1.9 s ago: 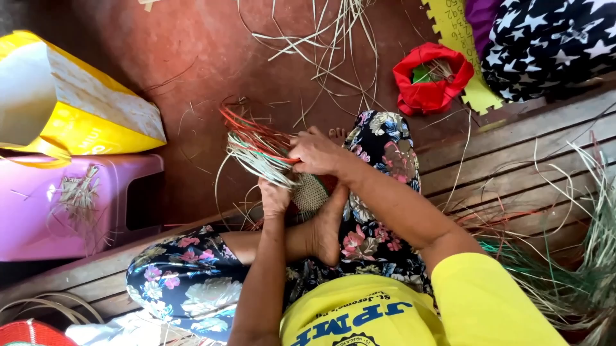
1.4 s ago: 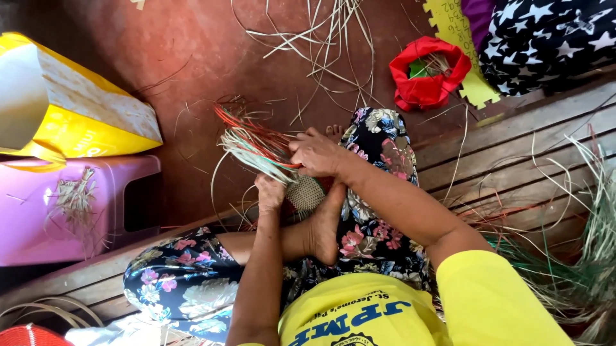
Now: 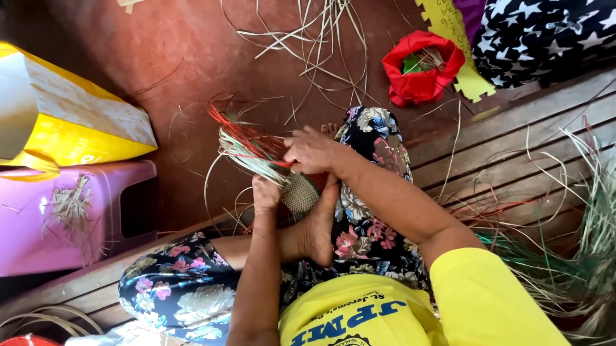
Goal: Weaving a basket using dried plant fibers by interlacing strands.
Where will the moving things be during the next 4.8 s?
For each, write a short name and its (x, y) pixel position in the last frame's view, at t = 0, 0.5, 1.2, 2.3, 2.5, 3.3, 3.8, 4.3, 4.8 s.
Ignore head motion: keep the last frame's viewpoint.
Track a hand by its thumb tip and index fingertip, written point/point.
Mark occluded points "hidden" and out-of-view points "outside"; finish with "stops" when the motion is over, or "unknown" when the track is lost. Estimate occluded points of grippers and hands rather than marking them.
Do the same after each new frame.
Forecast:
left hand: (284, 176)/(281, 178) (286, 176)/(284, 176) (283, 172)/(284, 173) (292, 172)/(292, 166) (294, 165)/(282, 162) (288, 158)/(285, 162) (289, 168)/(291, 167) (281, 163)/(282, 166) (275, 158)/(275, 158)
right hand: (292, 172)/(299, 164) (293, 167)/(297, 161) (296, 171)/(297, 161) (287, 153)/(291, 149) (281, 153)/(290, 149) (278, 145)/(281, 140) (293, 148)/(301, 142) (295, 159)/(292, 150) (294, 161)/(296, 154)

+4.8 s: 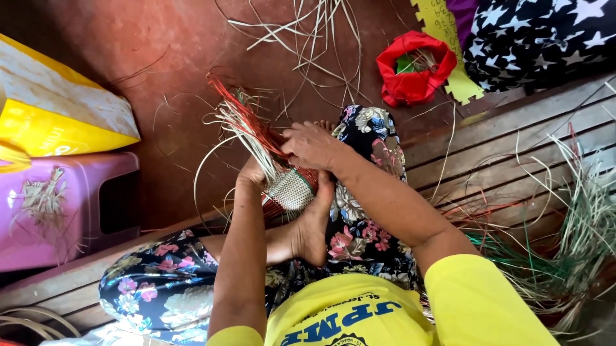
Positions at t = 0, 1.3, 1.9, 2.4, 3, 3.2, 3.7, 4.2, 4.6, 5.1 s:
left hand: (266, 157)/(266, 157) (283, 159)/(276, 161) (284, 160)/(284, 161) (283, 160)/(282, 160) (284, 160)/(285, 157) (286, 158)/(288, 160) (288, 158)/(286, 160) (291, 151)/(284, 156) (285, 154)/(284, 152) (287, 154)/(286, 155)
right hand: (286, 161)/(288, 154) (288, 150)/(289, 144) (281, 143)/(288, 144) (293, 153)/(299, 145) (298, 156)/(294, 150) (286, 144)/(286, 142) (299, 156)/(296, 150) (290, 143)/(294, 141) (296, 153)/(300, 149) (289, 143)/(290, 141)

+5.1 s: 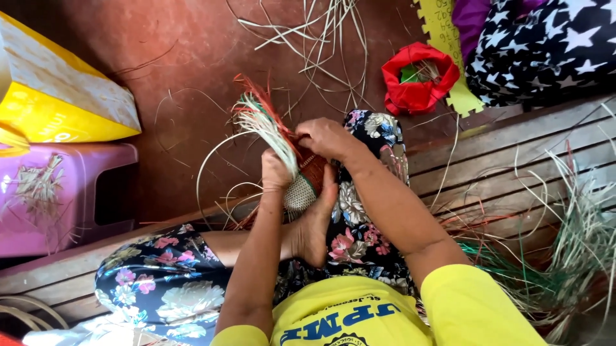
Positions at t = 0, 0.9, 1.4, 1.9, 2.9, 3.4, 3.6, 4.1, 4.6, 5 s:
left hand: (293, 155)/(291, 156) (292, 147)/(284, 141) (282, 152)/(277, 149) (260, 134)/(274, 121) (250, 88)/(216, 57) (143, 95)/(112, 94) (125, 76)/(76, 70) (288, 168)/(276, 167) (300, 167)/(287, 163) (269, 155)/(256, 160)
right hand: (297, 143)/(298, 141) (266, 169)/(280, 121) (308, 172)/(300, 149) (299, 186)/(309, 181) (348, 200)/(326, 191) (500, 227)/(492, 235) (507, 246)/(485, 246) (373, 163)/(371, 156) (315, 133)/(316, 126) (310, 132)/(309, 127)

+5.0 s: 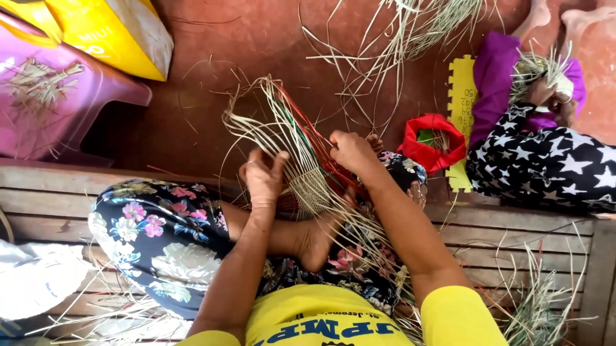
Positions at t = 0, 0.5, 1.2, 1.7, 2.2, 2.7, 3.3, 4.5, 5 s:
left hand: (288, 155)/(271, 154) (352, 190)/(349, 166) (331, 169)/(337, 161) (338, 159)/(335, 155) (339, 159)/(330, 157) (324, 151)/(315, 156) (334, 160)/(329, 159) (324, 157)/(321, 156) (337, 163)/(328, 158)
right hand: (333, 152)/(332, 146) (326, 140)/(324, 134) (478, 96)/(486, 98) (331, 150)/(334, 155) (315, 167)/(315, 167) (326, 150)/(329, 155) (331, 164)/(327, 151) (327, 138)/(330, 148) (446, 86)/(441, 88)

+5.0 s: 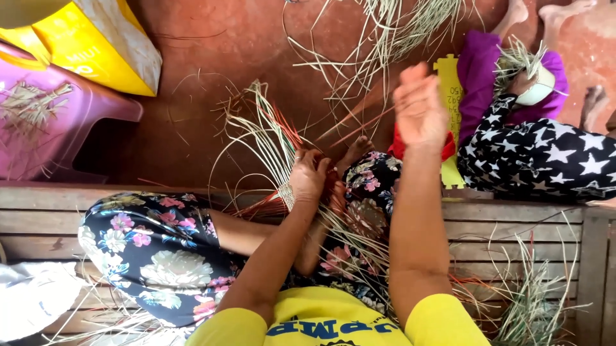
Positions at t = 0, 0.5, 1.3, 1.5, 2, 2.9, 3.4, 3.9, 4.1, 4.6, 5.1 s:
partly woven basket with loose fiber strands: (298, 183) (307, 186) (304, 184) (307, 185) (306, 186) (299, 174) (298, 175) (298, 175) (299, 175) (304, 174) (314, 176)
left hand: (327, 161)/(318, 157) (312, 152)/(309, 155) (323, 134)/(330, 154) (316, 148)/(321, 155) (320, 148)/(323, 150) (271, 188)/(270, 185) (270, 186)/(270, 183) (275, 185)/(277, 181) (274, 185)/(276, 181) (129, 170)/(130, 165) (104, 185)/(116, 172)
right hand: (424, 78)/(419, 80) (314, 139)/(324, 152) (325, 126)/(317, 128) (339, 129)/(342, 140) (336, 121)/(334, 125) (321, 138)/(325, 141) (320, 144)/(322, 145) (320, 145)/(323, 144) (315, 147)/(318, 147) (327, 144)/(334, 146) (339, 158)/(340, 164)

